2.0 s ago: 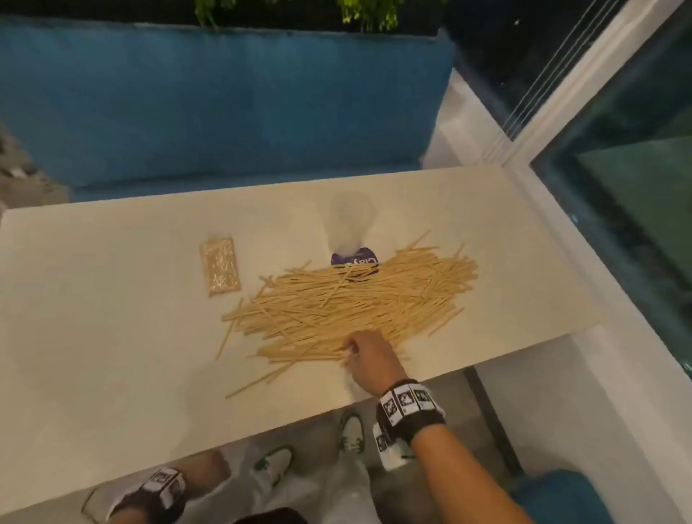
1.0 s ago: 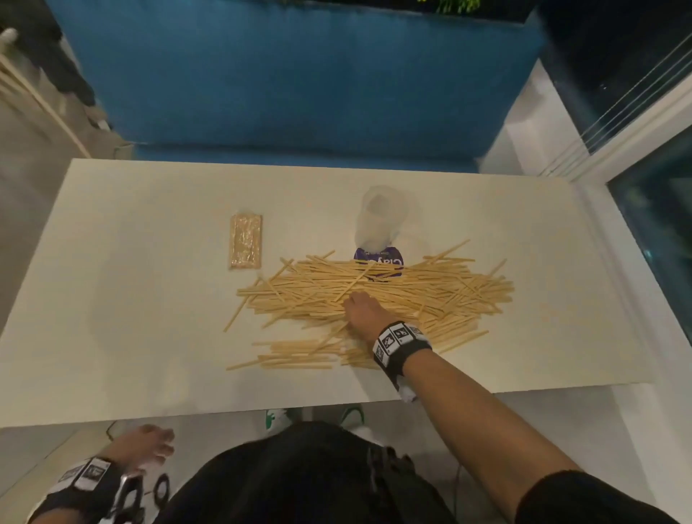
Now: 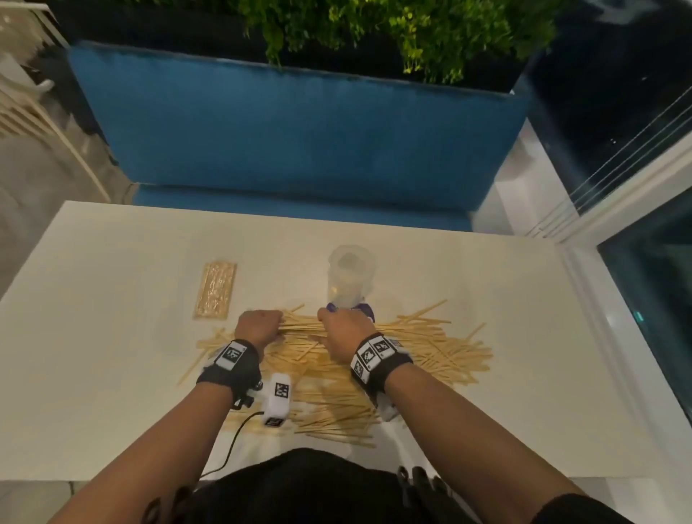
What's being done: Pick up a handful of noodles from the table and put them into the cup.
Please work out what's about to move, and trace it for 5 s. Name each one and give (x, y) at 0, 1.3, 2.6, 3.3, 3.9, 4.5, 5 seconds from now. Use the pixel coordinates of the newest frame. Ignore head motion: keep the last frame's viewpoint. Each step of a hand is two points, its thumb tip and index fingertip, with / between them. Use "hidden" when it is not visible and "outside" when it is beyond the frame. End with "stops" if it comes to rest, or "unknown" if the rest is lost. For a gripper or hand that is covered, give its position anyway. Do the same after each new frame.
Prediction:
bundle of dry yellow noodles: (302, 323) (306, 328) (304, 334) (336, 282) (318, 291) (327, 289) (303, 313)
left hand: (282, 315)/(282, 316) (293, 325)/(291, 326) (274, 295)/(299, 312) (304, 299)/(329, 303) (311, 290)/(334, 291) (310, 287)/(319, 304) (291, 307)/(296, 322)
right hand: (317, 333)/(327, 322) (310, 337)/(321, 332) (288, 338)/(288, 323) (317, 231)/(321, 270) (289, 260)/(297, 289) (296, 265)/(306, 276) (304, 298)/(302, 298)

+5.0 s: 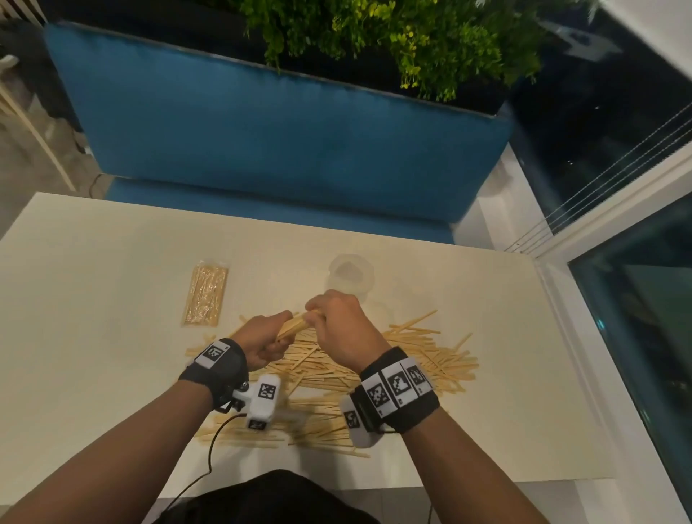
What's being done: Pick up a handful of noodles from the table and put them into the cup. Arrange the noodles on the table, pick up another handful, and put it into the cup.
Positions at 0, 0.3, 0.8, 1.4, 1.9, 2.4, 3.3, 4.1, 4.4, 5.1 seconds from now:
bundle of dry yellow noodles: (302, 322) (317, 310) (379, 271) (360, 279) (344, 286) (352, 279) stops
bundle of dry yellow noodles: hidden hidden hidden hidden hidden hidden (275, 343) (269, 348) (262, 348) (265, 341)
left hand: (292, 316)/(297, 332) (303, 301)/(308, 316) (346, 295)/(330, 258) (352, 291)/(345, 257) (351, 301)/(326, 250) (253, 393)/(248, 399) (219, 373)/(217, 385) (253, 357)/(254, 345) (259, 357)/(258, 340) (245, 315)/(248, 321)
right hand: (310, 309)/(307, 308) (341, 302)/(337, 297) (398, 262)/(395, 260) (345, 282)/(345, 273) (337, 287)/(339, 276) (290, 367)/(294, 329) (307, 344)/(305, 330) (286, 365)/(290, 339) (280, 355)/(278, 341) (296, 350)/(284, 339)

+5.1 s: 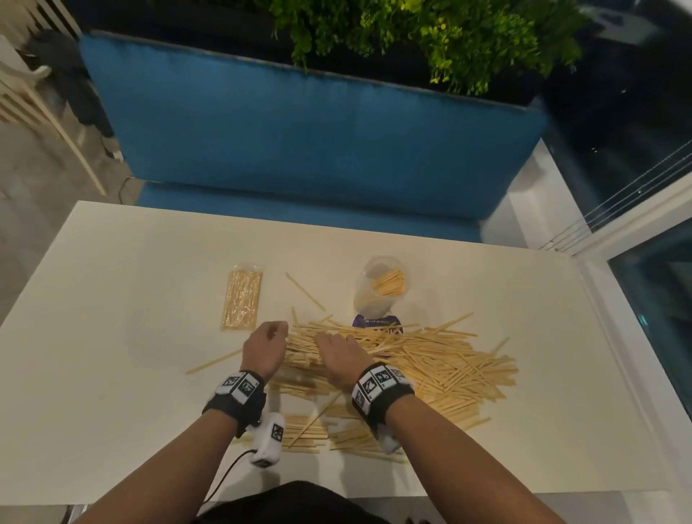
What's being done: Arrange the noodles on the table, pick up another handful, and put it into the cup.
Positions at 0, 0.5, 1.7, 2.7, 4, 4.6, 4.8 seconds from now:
bundle of dry yellow noodles: (304, 347) (304, 350) (365, 299) (368, 305) (377, 297) (377, 311) (384, 308)
left hand: (284, 321)/(285, 326) (282, 328)/(292, 347) (323, 356)/(342, 328) (342, 320)/(347, 323) (352, 325)/(371, 323) (355, 330)/(375, 334) (348, 326)/(370, 346)
right hand: (335, 355)/(322, 344) (319, 354)/(325, 352) (344, 272)/(357, 299) (331, 296)/(347, 295) (382, 265)/(366, 290) (369, 272)/(372, 304) (377, 267)/(377, 304)

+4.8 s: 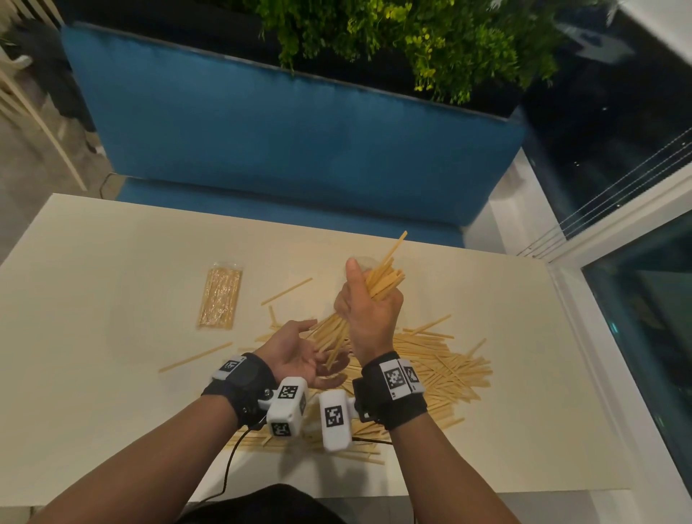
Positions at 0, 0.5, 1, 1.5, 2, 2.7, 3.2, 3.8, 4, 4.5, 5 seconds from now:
bundle of dry yellow noodles: (357, 306) (350, 302) (354, 307) (348, 307) (345, 311) (345, 312) (346, 311) (342, 313) (343, 309) (317, 328) (321, 339)
left hand: (323, 325)/(345, 344) (337, 326)/(351, 329) (331, 325)/(355, 324) (330, 320)/(343, 319) (322, 316)/(335, 316) (332, 316)/(347, 324) (330, 323)/(342, 326) (333, 305)/(354, 310) (325, 308)/(343, 308) (311, 319)/(312, 333) (305, 326)/(307, 340)
right hand: (351, 265)/(350, 301) (336, 272)/(337, 290) (343, 270)/(341, 303) (330, 280)/(331, 314) (344, 279)/(338, 298) (334, 278)/(332, 297) (339, 275)/(345, 300) (322, 289)/(333, 308) (322, 291)/(327, 309) (330, 313)/(324, 323) (337, 334)/(334, 330)

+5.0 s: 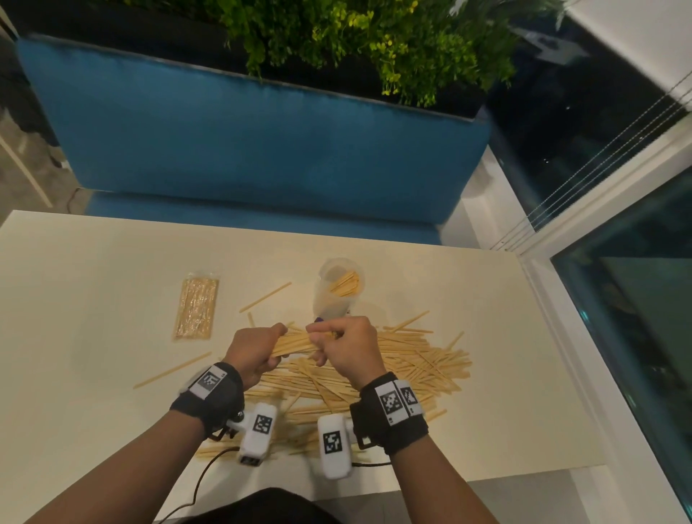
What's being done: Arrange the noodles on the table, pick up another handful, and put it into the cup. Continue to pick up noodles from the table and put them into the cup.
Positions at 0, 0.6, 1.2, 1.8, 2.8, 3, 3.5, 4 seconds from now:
bundle of dry yellow noodles: (299, 341) (365, 269) (336, 284) (339, 281) (344, 284) stops
bundle of dry yellow noodles: hidden hidden hidden hidden (239, 410) (246, 388) (230, 393) (233, 394)
left hand: (283, 330)/(286, 343) (252, 379)/(251, 388) (226, 421)/(226, 422) (230, 423)/(229, 417) (212, 447)/(218, 401) (232, 414)/(234, 381) (193, 425)/(194, 385) (202, 414)/(200, 383)
right hand: (314, 335)/(311, 331) (388, 260)/(384, 255) (343, 288)/(336, 277) (327, 293)/(340, 296) (260, 437)/(264, 384) (269, 396)/(263, 369) (260, 402)/(254, 373) (257, 407)/(257, 377)

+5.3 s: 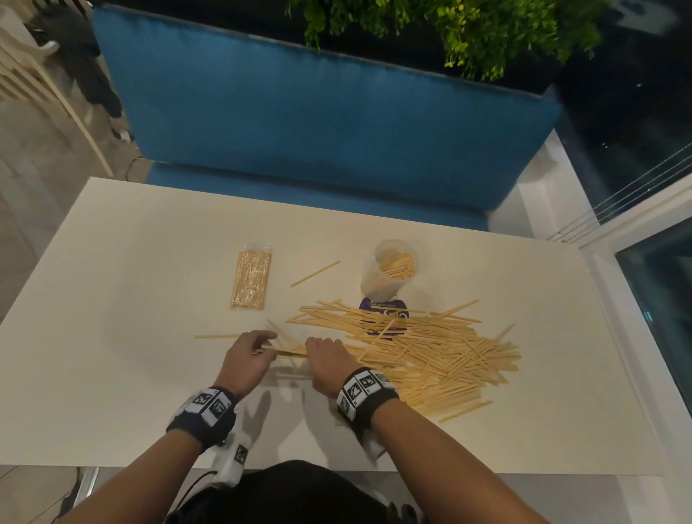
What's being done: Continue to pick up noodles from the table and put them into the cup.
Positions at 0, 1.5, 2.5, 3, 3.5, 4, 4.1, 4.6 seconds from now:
bundle of dry yellow noodles: (295, 351) (328, 343) (305, 333) (314, 330) (314, 339) (311, 338) (311, 339) (395, 279)
left hand: (274, 350)/(277, 338) (283, 338)/(286, 328) (277, 319)/(279, 320) (276, 312)/(286, 309) (284, 310)/(305, 322) (294, 308)/(315, 321) (298, 303)/(319, 319) (341, 307)/(362, 326)
right hand: (324, 363)/(314, 347) (317, 343)/(328, 340) (299, 355)/(320, 348) (323, 337)/(331, 333) (325, 336)/(334, 341) (312, 339)/(314, 333) (313, 338)/(305, 330) (381, 246)/(377, 269)

